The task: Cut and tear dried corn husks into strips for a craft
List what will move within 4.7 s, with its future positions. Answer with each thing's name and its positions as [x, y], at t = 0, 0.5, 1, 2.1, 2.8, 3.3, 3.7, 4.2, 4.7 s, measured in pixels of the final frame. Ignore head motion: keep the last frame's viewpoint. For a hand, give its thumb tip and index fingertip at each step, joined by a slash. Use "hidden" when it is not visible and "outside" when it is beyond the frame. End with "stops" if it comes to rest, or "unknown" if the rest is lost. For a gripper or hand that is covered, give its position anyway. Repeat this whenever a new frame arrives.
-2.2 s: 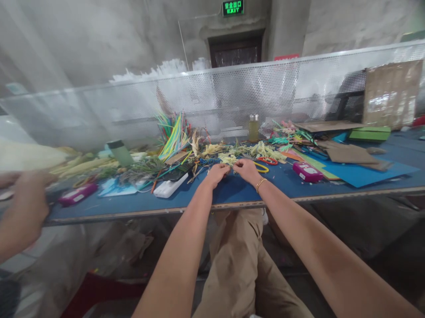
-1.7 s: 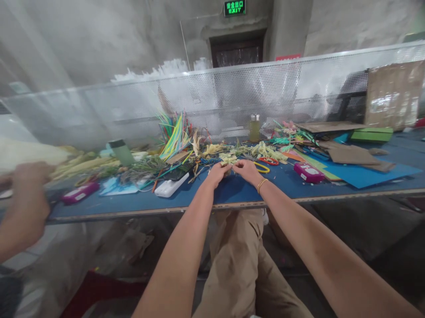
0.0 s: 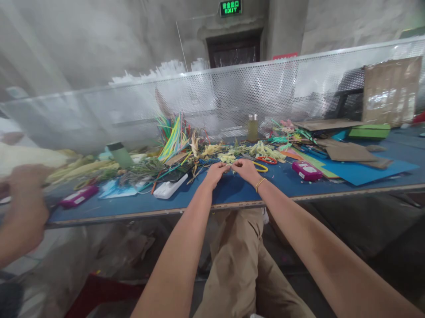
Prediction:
left hand: [231, 166]/[227, 171] [231, 167]/[227, 172] [232, 166]/[229, 170] [229, 162]/[227, 166] [228, 162]/[225, 162] [232, 165]/[227, 168] stops

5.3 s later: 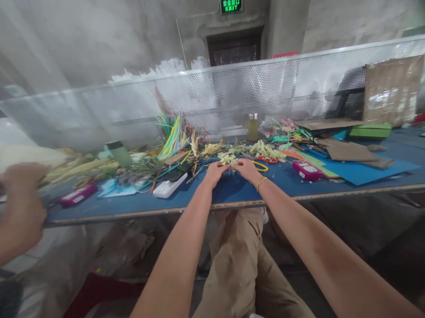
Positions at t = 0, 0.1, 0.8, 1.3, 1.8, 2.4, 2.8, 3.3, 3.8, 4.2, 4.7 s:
pale yellow corn husk strip bundle: [228, 161] [228, 161] [228, 160] [228, 161] [229, 161] [229, 161] [227, 159] [231, 163] [233, 148] [224, 148] [227, 152]
left hand: [231, 166]/[227, 169] [231, 166]/[227, 170] [230, 165]/[229, 168] [229, 166]/[228, 169] [230, 167]/[228, 170] [230, 166]/[228, 169] [229, 161]/[227, 162] [235, 168]/[230, 166] [234, 181]/[232, 174] [228, 150]/[228, 154] [229, 156]/[227, 152]
right hand: [231, 166]/[234, 170] [231, 166]/[234, 170] [231, 165]/[233, 168] [231, 166]/[234, 169] [232, 166]/[235, 170] [232, 166]/[236, 170] [230, 163]/[234, 169] [230, 164]/[230, 163] [232, 142]/[236, 144] [224, 144]/[227, 146] [226, 145]/[230, 148]

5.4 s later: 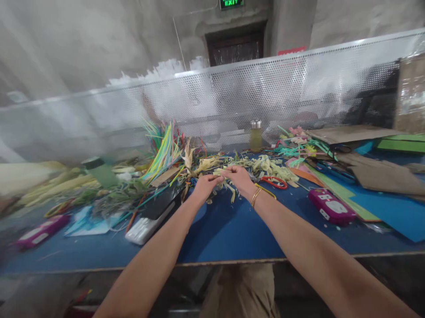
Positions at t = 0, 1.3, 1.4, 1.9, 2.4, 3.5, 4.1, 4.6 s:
left hand: [225, 180]/[223, 182] [221, 172]/[217, 165] [223, 175]/[219, 168] [221, 174]/[221, 173] [222, 174]/[221, 176] [221, 174]/[219, 178] [219, 172]/[214, 175] [217, 170]/[215, 173]
right hand: [219, 172]/[224, 174] [223, 175]/[225, 173] [223, 176]/[224, 174] [222, 177]/[224, 175] [221, 180]/[224, 177] [220, 182]/[224, 175] [219, 180]/[224, 172] [221, 179]/[220, 182]

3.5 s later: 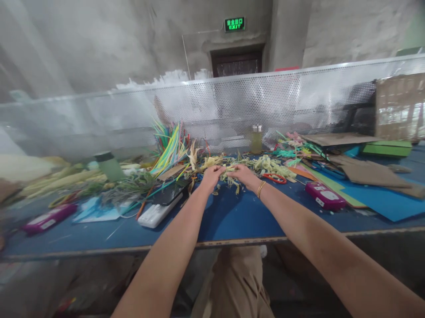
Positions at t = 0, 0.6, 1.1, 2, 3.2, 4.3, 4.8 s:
right hand: [226, 174]/[229, 170] [225, 173]/[230, 166] [227, 172]/[226, 175] [231, 162]/[228, 169] [227, 168]/[230, 175] stops

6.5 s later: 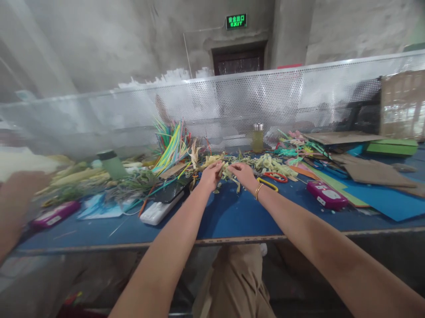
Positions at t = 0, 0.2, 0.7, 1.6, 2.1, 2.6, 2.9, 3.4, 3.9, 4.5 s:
pale yellow corn husk strip bundle: [226, 169] [226, 169] [227, 169] [231, 167] [242, 161] [242, 163] [242, 161] [240, 161] [236, 166] [235, 167]
left hand: [224, 164]/[220, 162] [224, 164]/[221, 160] [218, 158]/[221, 159] [233, 169]/[232, 171] [224, 163]/[225, 166] [224, 163]/[225, 168] [227, 165]/[227, 169] [227, 163]/[229, 169] [230, 164]/[232, 171] [235, 172]/[232, 176]
right hand: [228, 167]/[228, 169] [242, 156]/[232, 163] [241, 161]/[230, 164] [233, 162]/[232, 159] [258, 149]/[258, 150] [264, 153]/[258, 154] [276, 149]/[255, 149] [272, 147]/[249, 149] [259, 145]/[240, 155] [230, 168]/[241, 170]

